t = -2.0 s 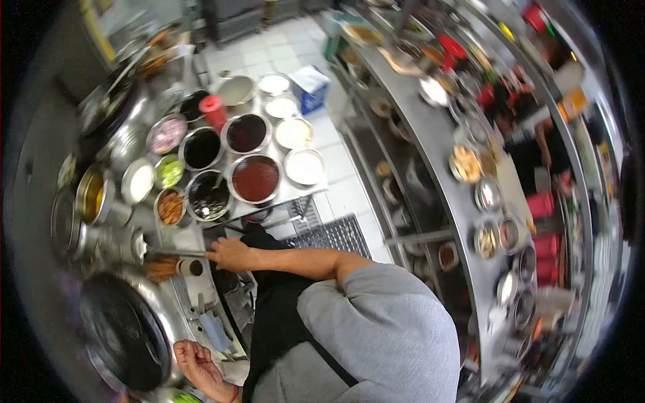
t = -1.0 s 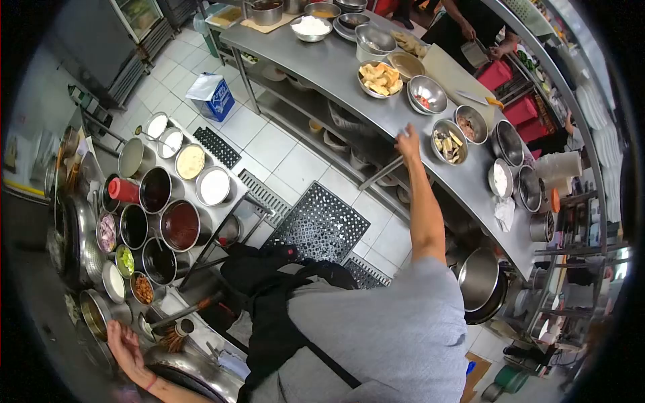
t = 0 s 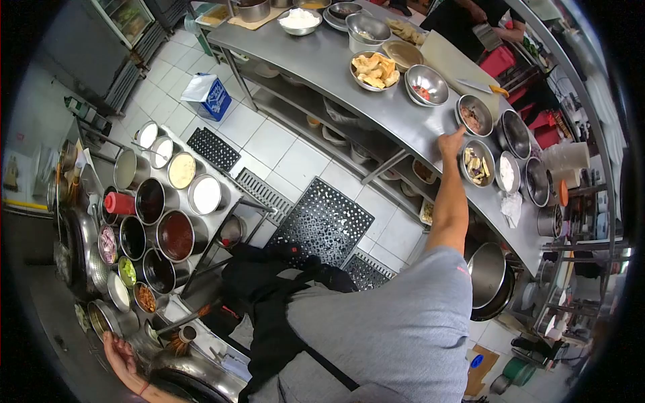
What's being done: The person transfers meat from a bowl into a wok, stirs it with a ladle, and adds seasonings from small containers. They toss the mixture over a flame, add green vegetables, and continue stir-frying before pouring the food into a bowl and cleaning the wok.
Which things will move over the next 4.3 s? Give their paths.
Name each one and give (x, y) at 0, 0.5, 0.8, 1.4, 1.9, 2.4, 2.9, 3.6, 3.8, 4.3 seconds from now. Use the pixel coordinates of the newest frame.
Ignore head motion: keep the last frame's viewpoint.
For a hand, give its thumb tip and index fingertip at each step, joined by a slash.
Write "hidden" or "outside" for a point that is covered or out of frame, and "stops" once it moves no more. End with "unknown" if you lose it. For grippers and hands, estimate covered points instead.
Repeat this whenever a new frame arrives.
steel bowl for sliced meat: (474, 115) (468, 117) (455, 124) (473, 113) (277, 110) (156, 353) outside outside outside outside
long steel ladle with wooden grip: (176, 323) (176, 323) (176, 323) (176, 323) (176, 323) (176, 323) (172, 309) (168, 284) (156, 216) (204, 187)
left hand: (105, 333)/(108, 334) (113, 337)/(114, 337) (121, 345)/(124, 348) (124, 338)/(125, 340) (190, 306)/(193, 302) (194, 369)/(192, 359) outside outside outside outside
right hand: (447, 133)/(461, 124) (447, 128)/(464, 123) (438, 131)/(454, 133) (460, 121)/(470, 120) (323, 137)/(324, 129) (197, 322)/(182, 324) (186, 341)/(173, 349) (180, 326)/(178, 320) (170, 284)/(167, 275) (196, 243)/(199, 237)

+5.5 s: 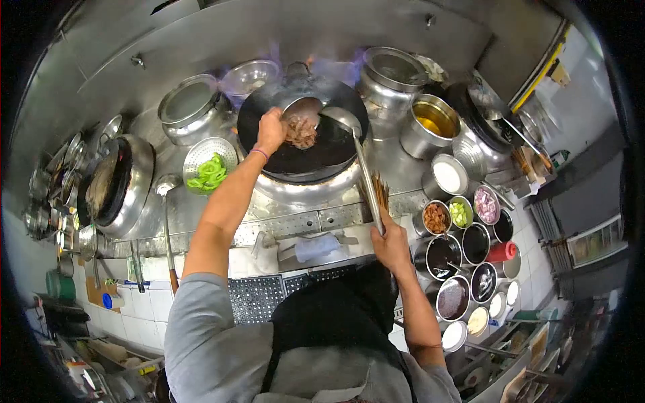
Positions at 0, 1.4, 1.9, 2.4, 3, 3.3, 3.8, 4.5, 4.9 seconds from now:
steel bowl for sliced meat: (300, 117) (184, 216) (177, 227) (169, 246) (188, 224) (198, 221) (226, 228) (235, 222) (227, 221)
long steel ladle with wooden grip: (364, 171) (343, 167) (407, 90) (404, 84) (397, 108) (365, 136) (370, 148) stops
left hand: (278, 125)/(280, 120) (178, 242)/(175, 238) (172, 255)/(173, 255) (167, 276)/(167, 273) (184, 256)/(183, 249) (191, 251)/(191, 246) (207, 249)/(208, 255) (212, 242)/(212, 245) (205, 241)/(204, 244)
right hand: (375, 229)/(382, 208) (362, 208)/(366, 189) (406, 95)/(405, 100) (407, 81)/(409, 86) (421, 111)/(399, 120) (366, 172)/(365, 167) (374, 189)/(379, 172) (365, 192)/(370, 174) (365, 191)/(370, 172)

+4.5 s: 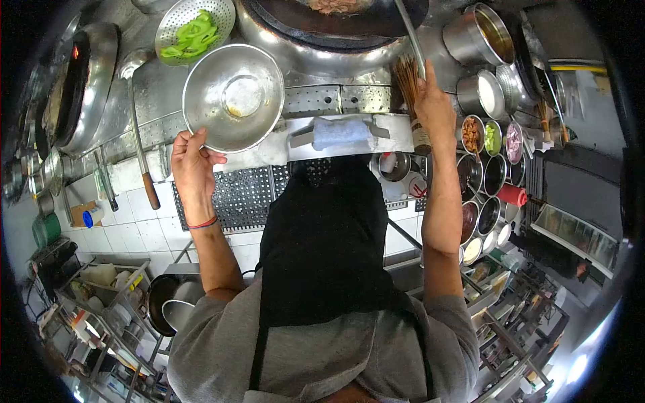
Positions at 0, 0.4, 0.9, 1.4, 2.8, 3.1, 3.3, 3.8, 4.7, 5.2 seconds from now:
steel bowl for sliced meat: (234, 98) (221, 97) (220, 103) (193, 195) (314, 388) hidden hidden hidden hidden hidden
long steel ladle with wooden grip: (411, 35) (408, 30) (405, 22) (405, 19) hidden (390, 1) (393, 6) (397, 34) (403, 30) (408, 33)
black wok: (333, 10) (333, 10) (333, 10) (333, 10) (333, 10) (333, 10) (333, 10) (333, 10) outside outside
left hand: (199, 131)/(198, 135) (188, 131)/(187, 135) (189, 138)/(188, 143) (199, 237)/(201, 235) (313, 381)/(316, 381) outside (200, 380)/(183, 374) unknown
right hand: (419, 82)/(428, 63) (419, 81)/(428, 61) (421, 81)/(429, 60) (416, 74)/(423, 56) (334, 55)/(325, 30) (410, 52)/(414, 31) (410, 51)/(414, 32) (424, 76)/(425, 53) (423, 94)/(427, 72) (424, 93)/(431, 70)

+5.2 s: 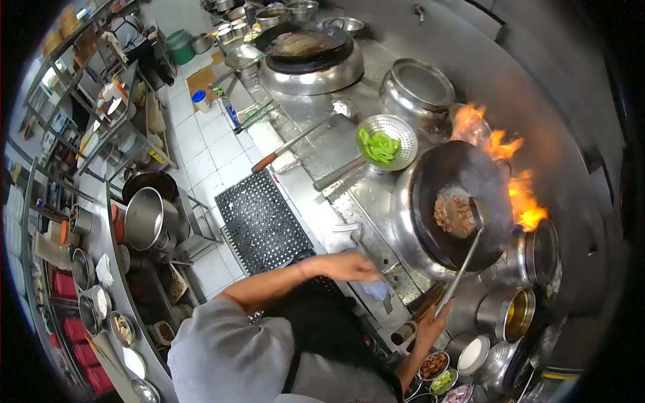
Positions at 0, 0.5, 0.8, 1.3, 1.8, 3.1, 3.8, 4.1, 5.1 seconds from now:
long steel ladle with wooden grip: (464, 267) (467, 272) (468, 268) (465, 273) (440, 331) (350, 402) outside (416, 388) (449, 281)
left hand: (375, 279)/(367, 279) (260, 158)/(266, 160) (275, 157)/(278, 157) (266, 182)/(267, 178) (296, 274)/(292, 269) (361, 351)/(362, 347) (355, 329)/(359, 326) (356, 309)/(361, 307) (431, 285)/(439, 282)
right hand: (436, 306)/(453, 298) (432, 304)/(450, 303) (431, 302)/(450, 298) (428, 302)/(444, 300) (376, 351)/(390, 347) (311, 396)/(323, 398) outside (364, 393)/(370, 390) (406, 299)/(417, 288)

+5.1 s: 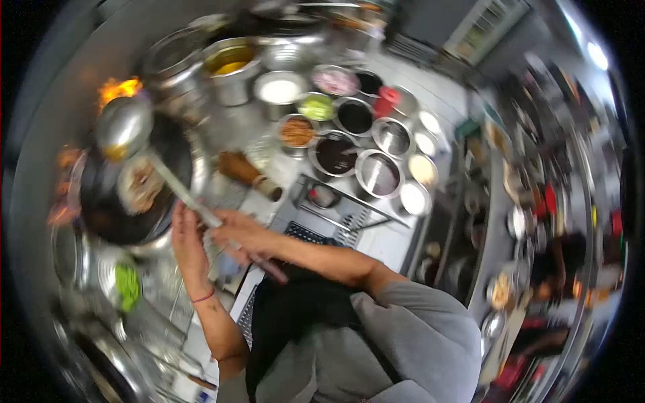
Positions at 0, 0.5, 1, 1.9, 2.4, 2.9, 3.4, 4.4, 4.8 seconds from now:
long steel ladle with wooden grip: (181, 191) (265, 160) (345, 171) (385, 188) (385, 183) (400, 185) (393, 177) (402, 167) (409, 164)
small long-handled metal spoon: hidden (438, 138) (427, 132) (450, 166) (443, 165) (460, 151) (448, 162) (444, 145) (464, 132)
left hand: (190, 214)/(188, 200) (269, 185)/(271, 168) (355, 207)/(346, 195) (393, 212)/(382, 206) (393, 209)/(383, 203) (403, 205)/(399, 200) (399, 203)/(391, 195) (406, 189)/(400, 184) (412, 177)/(408, 175)
right hand: (215, 232)/(206, 219) (419, 144)/(416, 141) (422, 119)/(425, 123) (448, 176)/(448, 173) (451, 169)/(446, 169) (474, 160)/(470, 158) (450, 166)/(448, 165) (449, 145)/(445, 145) (474, 137)/(469, 135)

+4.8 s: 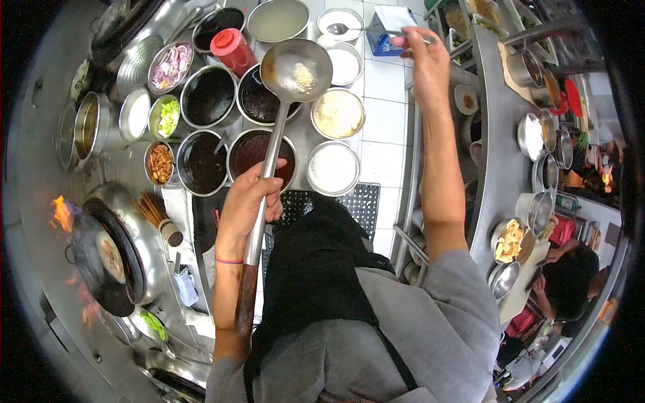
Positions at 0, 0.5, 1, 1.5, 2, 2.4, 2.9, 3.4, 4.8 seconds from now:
long steel ladle with wooden grip: (272, 153) (253, 153) (273, 131) (230, 171) (122, 256) (112, 276) (117, 272) (105, 254) (104, 267)
black wok: (103, 260) (103, 260) (103, 260) (103, 260) (103, 260) (103, 260) (107, 263) (112, 272) (108, 268)
small long-handled metal spoon: (378, 32) (351, 24) (375, 18) (357, 26) hidden hidden hidden hidden hidden
left hand: (276, 182)/(283, 165) (261, 189)/(267, 169) (281, 154)/(291, 140) (236, 215)/(248, 189) (130, 261)/(129, 247) (118, 276)/(121, 266) (127, 288)/(131, 287) (129, 302)/(137, 300) (123, 298)/(128, 296)
right hand: (410, 32)/(401, 31) (362, 24)/(359, 23) (410, 23)/(402, 21) (359, 25)/(361, 23) (230, 132)/(231, 111) (137, 287)/(139, 281) (137, 268)/(122, 265) (127, 256)/(115, 247) (116, 270)/(114, 260)

